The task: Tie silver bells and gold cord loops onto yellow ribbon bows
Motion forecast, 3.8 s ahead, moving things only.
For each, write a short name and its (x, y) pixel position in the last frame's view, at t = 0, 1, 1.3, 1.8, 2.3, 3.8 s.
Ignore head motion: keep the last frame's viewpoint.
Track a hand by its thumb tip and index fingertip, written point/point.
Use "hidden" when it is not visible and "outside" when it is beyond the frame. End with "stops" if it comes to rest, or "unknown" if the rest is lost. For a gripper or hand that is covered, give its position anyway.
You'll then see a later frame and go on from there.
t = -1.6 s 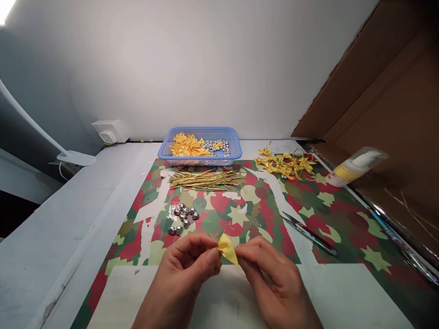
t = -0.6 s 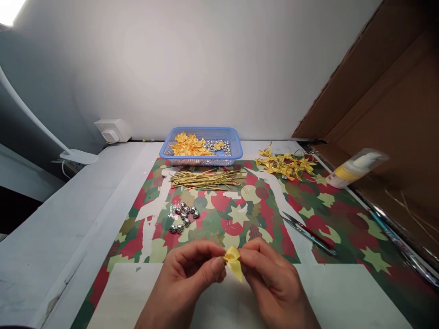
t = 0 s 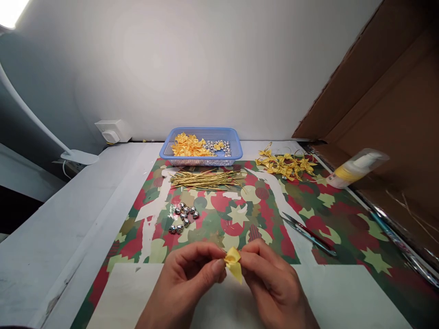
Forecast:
yellow ribbon bow: (233, 261) (237, 271) (238, 274) (237, 278) (236, 277) (244, 299)
left hand: (227, 259)/(225, 256) (234, 264)/(230, 264) (232, 266)/(230, 268) (234, 270)/(230, 270) (231, 272)/(230, 268) (240, 289)/(236, 286)
right hand: (245, 261)/(224, 265) (242, 264)/(228, 273) (247, 266)/(227, 270) (249, 270)/(223, 264) (257, 273)/(225, 264) (250, 286)/(229, 286)

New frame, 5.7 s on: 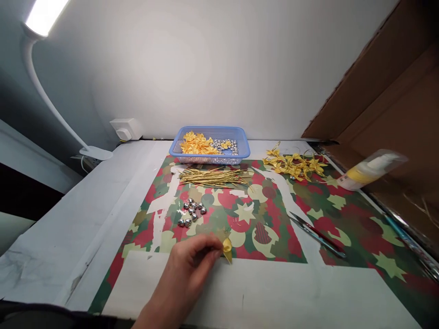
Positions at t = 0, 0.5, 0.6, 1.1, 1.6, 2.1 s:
silver bell: (187, 224) (186, 222) (186, 221) (216, 251) (221, 251) (224, 258)
gold cord: hidden hidden hidden (233, 270) (229, 261) (230, 257)
left hand: (221, 246)/(227, 251) (188, 225)/(195, 220) (185, 222)/(192, 218) (220, 253)/(218, 242) (225, 254)/(219, 249) (223, 256)/(207, 229)

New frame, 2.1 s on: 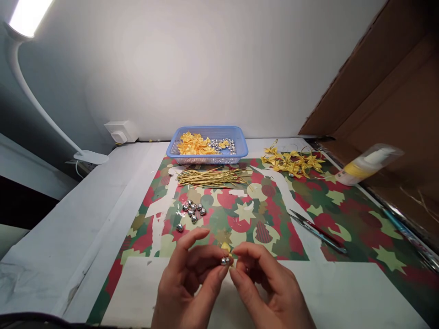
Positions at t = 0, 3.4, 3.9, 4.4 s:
silver bell: (226, 261) (223, 270) (231, 260) (235, 264)
gold cord: (232, 259) (224, 261) (220, 254) (224, 255)
left hand: (224, 258)/(207, 231) (223, 253)/(221, 248) (221, 253)/(225, 249) (226, 253)/(227, 253)
right hand: (235, 264)/(231, 256) (248, 267)/(233, 260) (256, 266)/(236, 257) (256, 265)/(237, 258)

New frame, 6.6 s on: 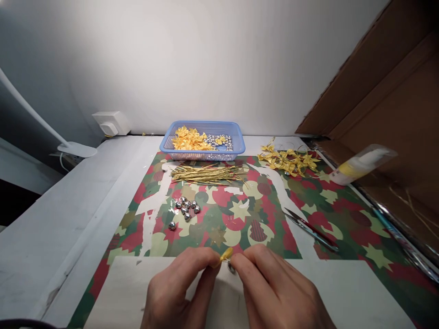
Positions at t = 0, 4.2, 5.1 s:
yellow ribbon bow: (226, 254) (226, 258) (238, 276)
left hand: (211, 263)/(221, 263) (216, 266)/(225, 269) (234, 276)/(231, 278)
right hand: (251, 267)/(231, 267) (231, 265)/(230, 255) (228, 261)/(237, 278)

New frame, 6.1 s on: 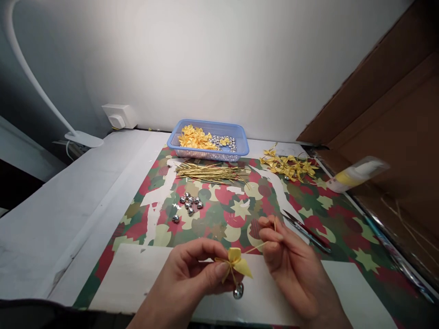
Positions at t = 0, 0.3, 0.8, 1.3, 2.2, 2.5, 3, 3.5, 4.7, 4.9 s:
yellow ribbon bow: (237, 262) (230, 251) (225, 239) (225, 239) (223, 238) (224, 238) (222, 237) (225, 249) (223, 259) (222, 260)
silver bell: (238, 292) (223, 275) (230, 259) (222, 262) (224, 260) (224, 261) (222, 260) (221, 269) (226, 271) (225, 270)
gold cord: (252, 249) (222, 262) (225, 251) (221, 251) (221, 251) (222, 250) (218, 250) (220, 258) hidden hidden
left hand: (234, 256)/(230, 260) (226, 245)/(222, 251) (224, 243)/(220, 243) (222, 239)/(217, 240) (220, 239)/(214, 239) (222, 239)/(217, 239) (220, 239)/(218, 241) (221, 250)/(217, 252) (242, 280)/(232, 254) (233, 268)/(229, 251)
right hand: (273, 220)/(274, 222) (281, 226)/(283, 223) (235, 262)/(225, 253) (240, 252)/(232, 280) (233, 258)/(229, 282) (224, 267)/(227, 258) (232, 259)/(225, 267) (246, 244)/(238, 253) (234, 246)/(236, 272) (233, 247)/(235, 273)

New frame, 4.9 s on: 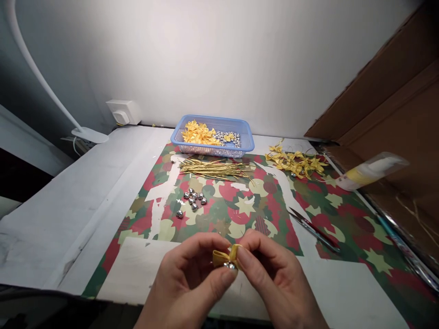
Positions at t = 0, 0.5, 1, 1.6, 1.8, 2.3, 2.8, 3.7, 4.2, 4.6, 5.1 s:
yellow ribbon bow: (227, 257) (224, 255) (234, 268) (235, 258) (237, 259) (229, 241) (227, 234) stops
silver bell: (230, 267) (229, 264) (228, 274) (235, 268) (237, 266) (227, 251) (221, 240) (218, 239) (218, 239) (218, 239) hidden
gold cord: hidden hidden hidden hidden hidden hidden hidden hidden (262, 227) (251, 239) (229, 254)
left hand: (238, 265)/(234, 248) (234, 265)/(227, 245) (231, 250)/(233, 232) (228, 242)/(246, 251) (238, 253)/(246, 256) (220, 235)/(223, 227) (218, 225)/(223, 221) (213, 178)/(214, 183) (242, 228)/(259, 234) (212, 226)/(223, 228) (217, 223)/(217, 216)
right hand: (238, 244)/(240, 270) (237, 242)/(236, 268) (247, 241)/(232, 233) (253, 249)/(257, 270) (250, 250)/(253, 272) (321, 225)/(316, 196) (283, 207)/(274, 204) (268, 219)/(256, 216) (276, 221)/(268, 230) (285, 224)/(276, 236) (246, 251)/(240, 260)

